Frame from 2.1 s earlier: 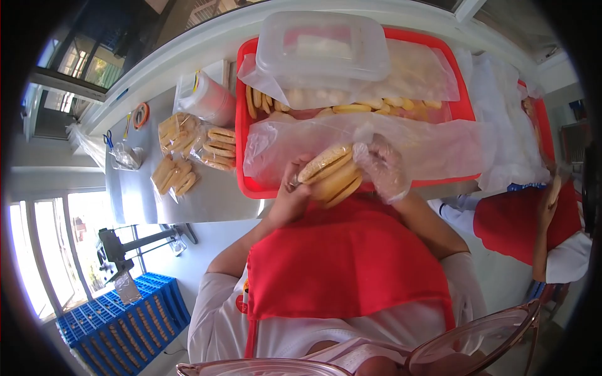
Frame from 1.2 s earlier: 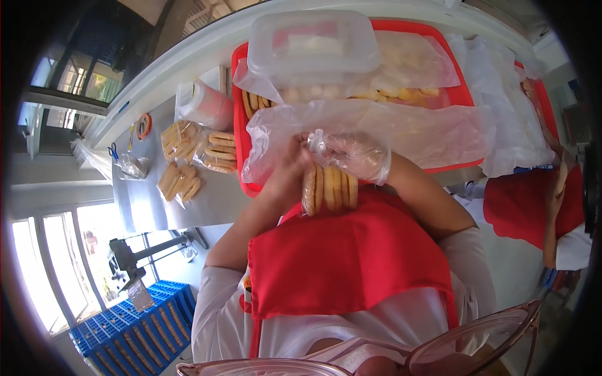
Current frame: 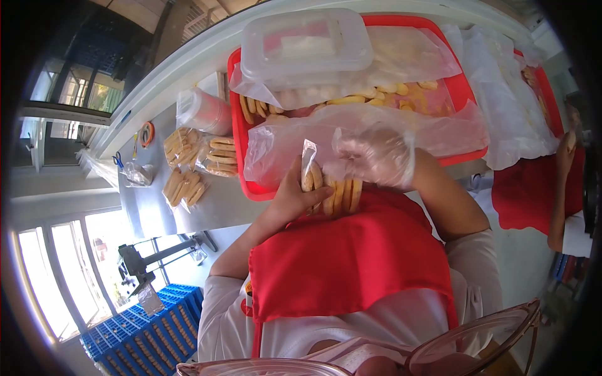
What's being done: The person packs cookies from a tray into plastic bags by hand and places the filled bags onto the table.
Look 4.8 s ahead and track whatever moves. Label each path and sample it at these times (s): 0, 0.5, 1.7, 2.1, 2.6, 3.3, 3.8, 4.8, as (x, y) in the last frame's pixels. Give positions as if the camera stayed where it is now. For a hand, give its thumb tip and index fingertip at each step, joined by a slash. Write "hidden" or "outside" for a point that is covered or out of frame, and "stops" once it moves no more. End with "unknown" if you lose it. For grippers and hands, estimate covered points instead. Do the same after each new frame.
clear bag filled with cookies: (332, 188) (317, 176) (295, 157) (296, 155) (304, 165) (284, 174) (183, 207) (221, 198)
left hand: (331, 191)/(318, 166) (320, 192)/(302, 169) (282, 164)/(281, 146) (268, 162)/(285, 148) (284, 169)/(285, 153) (262, 170)/(258, 153) (163, 215)/(170, 206) (219, 186)/(199, 178)
right hand: (347, 168)/(348, 155) (349, 191)/(352, 158) (333, 174)/(332, 167) (334, 171)/(334, 162) (337, 148)/(335, 150) (324, 170)/(312, 158) (365, 124)/(359, 121) (357, 152)/(351, 144)

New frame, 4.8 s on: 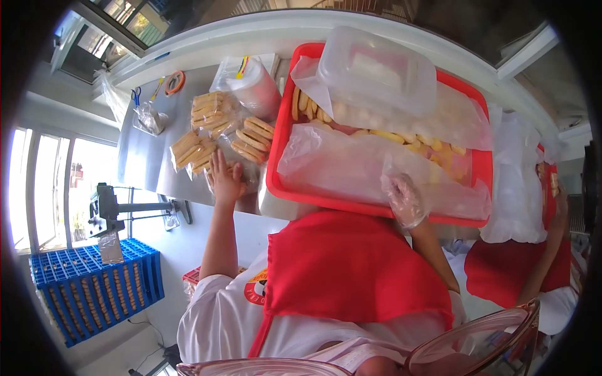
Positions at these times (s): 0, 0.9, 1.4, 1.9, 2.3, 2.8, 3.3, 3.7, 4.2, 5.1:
clear plastic bag: hidden (237, 64) (156, 102) (286, 135) (291, 134) (296, 133) (295, 134) (314, 131) (328, 163) (338, 162)
pair of oblong cookies: hidden hidden hidden hidden hidden (375, 150) (367, 155) (375, 151) (365, 166) (384, 162)
left hand: (238, 166)/(221, 151) (239, 77)/(238, 75) (144, 109)/(148, 102) (286, 160)/(282, 158) (279, 156)/(277, 156) (283, 154)/(281, 153) (271, 150)/(276, 151) (322, 157)/(319, 158) (350, 167)/(345, 167) (359, 185)/(357, 182)
right hand: (391, 188)/(388, 179) (391, 188)/(390, 181) (342, 145)/(337, 132) (317, 161)/(317, 160) (316, 157)/(306, 133) (383, 155)/(380, 135) (372, 175)/(361, 143) (370, 159)/(367, 141) (377, 181)/(376, 164) (395, 183)/(396, 171)

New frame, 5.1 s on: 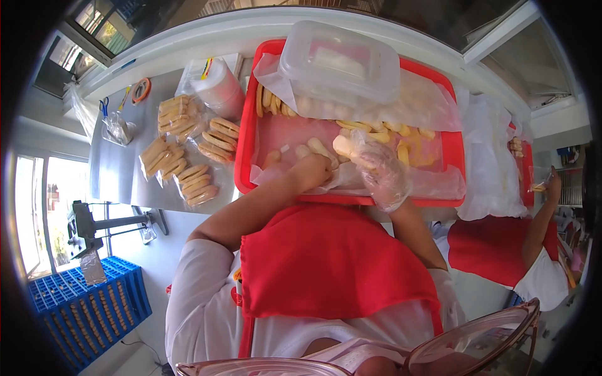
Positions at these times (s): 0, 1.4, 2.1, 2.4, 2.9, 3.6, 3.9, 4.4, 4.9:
clear plastic bag: (306, 155) (315, 154) (310, 133) (325, 126) (307, 133) (304, 135) (283, 139) (280, 136) (268, 132)
pair of oblong cookies: (350, 149) (356, 166) (341, 144) (342, 130) (320, 132) (310, 129) (294, 150) (282, 139) (262, 136)
left hand: (328, 175)/(326, 173) (321, 158)/(322, 153) (328, 150)/(330, 148) (314, 143)/(315, 140) (326, 164)/(332, 166) (278, 129)/(273, 113) (278, 128)/(283, 117) (280, 129)/(291, 127) (249, 124)/(265, 113)
right hand: (364, 169)/(363, 156) (363, 177)/(362, 164) (359, 146)/(352, 134) (359, 151)/(357, 135) (344, 159)/(337, 142) (320, 152)/(320, 126) (302, 167)/(297, 145) (294, 156)/(290, 143) (312, 166)/(311, 157)

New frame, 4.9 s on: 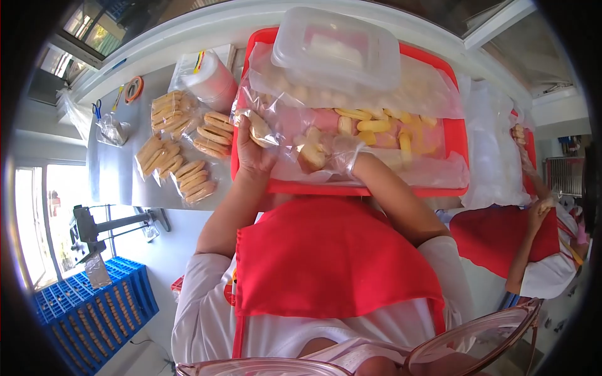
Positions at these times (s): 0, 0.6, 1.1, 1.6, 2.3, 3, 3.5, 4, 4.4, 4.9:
clear plastic bag: (263, 124) (267, 122) (271, 120) (272, 119) (265, 119) (257, 109) (265, 109) (257, 108) (264, 114) (258, 110)
pair of oblong cookies: hidden (318, 136) (318, 128) (318, 128) (315, 129) (314, 137) (306, 142) (325, 132) stops
left hand: (243, 117)/(259, 105) (243, 118)/(258, 105) (243, 116)/(258, 107) (244, 116)/(260, 107) (239, 118)/(249, 112) (239, 110)/(252, 100) (244, 114)/(264, 101) (225, 117)/(249, 100) (243, 118)/(269, 101) (224, 118)/(256, 99)
right hand: (312, 157)/(310, 147) (332, 152)/(325, 142) (324, 136)/(315, 117) (322, 141)/(322, 114) (316, 144)/(312, 119) (322, 156)/(335, 144) (321, 163)/(316, 151) (333, 155)/(341, 144) (341, 152)/(352, 137) (335, 156)/(351, 147)

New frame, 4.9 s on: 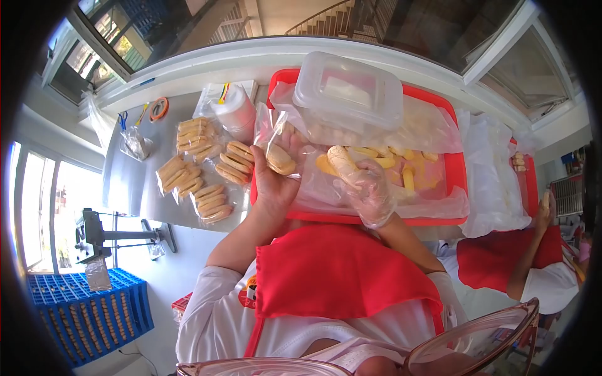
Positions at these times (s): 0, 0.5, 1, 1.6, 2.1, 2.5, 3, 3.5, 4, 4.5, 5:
clear plastic bag: (280, 143) (287, 153) (299, 157) (302, 159) (308, 152) (310, 147) (324, 169) (329, 208) (326, 216) (321, 210) (271, 184)
pair of oblong cookies: (279, 159) (278, 159) (281, 161) (281, 160) (293, 164) (297, 166) (323, 186) (318, 225) (319, 236) (315, 231) (268, 202)
pair of oblong cookies: (339, 164) (334, 169) (346, 161) (341, 174) (326, 159) (316, 149) (323, 164) (320, 205) (322, 219) (316, 214) (259, 184)
left hand: (251, 147)/(279, 133) (264, 152)/(277, 140) (270, 153)/(282, 140) (264, 152)/(281, 141) (293, 159)/(295, 142) (301, 161)/(304, 143) (268, 165)/(303, 159) (301, 199)/(311, 197) (295, 198)/(311, 208) (282, 195)/(299, 200) (242, 170)/(258, 166)
right hand: (344, 185)/(358, 177) (337, 191)/(351, 177) (348, 181)/(361, 163) (351, 196)/(358, 177) (342, 185)/(341, 156) (351, 162)/(353, 133) (344, 180)/(337, 156) (345, 228)/(336, 191) (343, 236)/(340, 209) (346, 224)/(340, 207) (355, 178)/(342, 163)

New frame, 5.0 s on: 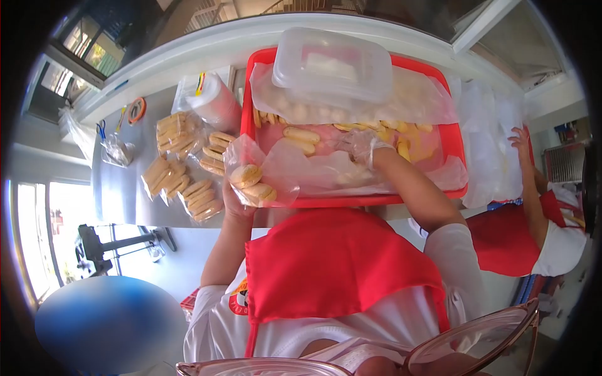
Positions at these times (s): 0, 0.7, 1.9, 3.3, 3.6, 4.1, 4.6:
clear plastic bag: (259, 175) (278, 176) (304, 174) (312, 171) (312, 172) (315, 173) (329, 183)
pair of oblong cookies: (258, 194) (275, 197) (296, 199) (312, 194) (316, 197) (319, 196) (339, 200)
pair of oblong cookies: (245, 176) (272, 180) (291, 182) (310, 179) (310, 181) (312, 180) (325, 190)
pair of oblong cookies: hidden (347, 131) (348, 163) (314, 158) (311, 158) (307, 160) (312, 180)
left hand: (226, 163)/(242, 157) (233, 164)/(256, 156) (252, 172)/(270, 161) (288, 173)/(287, 154) (285, 171)/(292, 159) (291, 169)/(303, 161) (309, 200)/(303, 163)
right hand: (348, 157)/(332, 143) (351, 136)/(351, 118) (369, 163)/(369, 145) (327, 185)/(339, 145) (325, 180)/(333, 144) (318, 176)/(323, 147) (332, 169)/(330, 153)

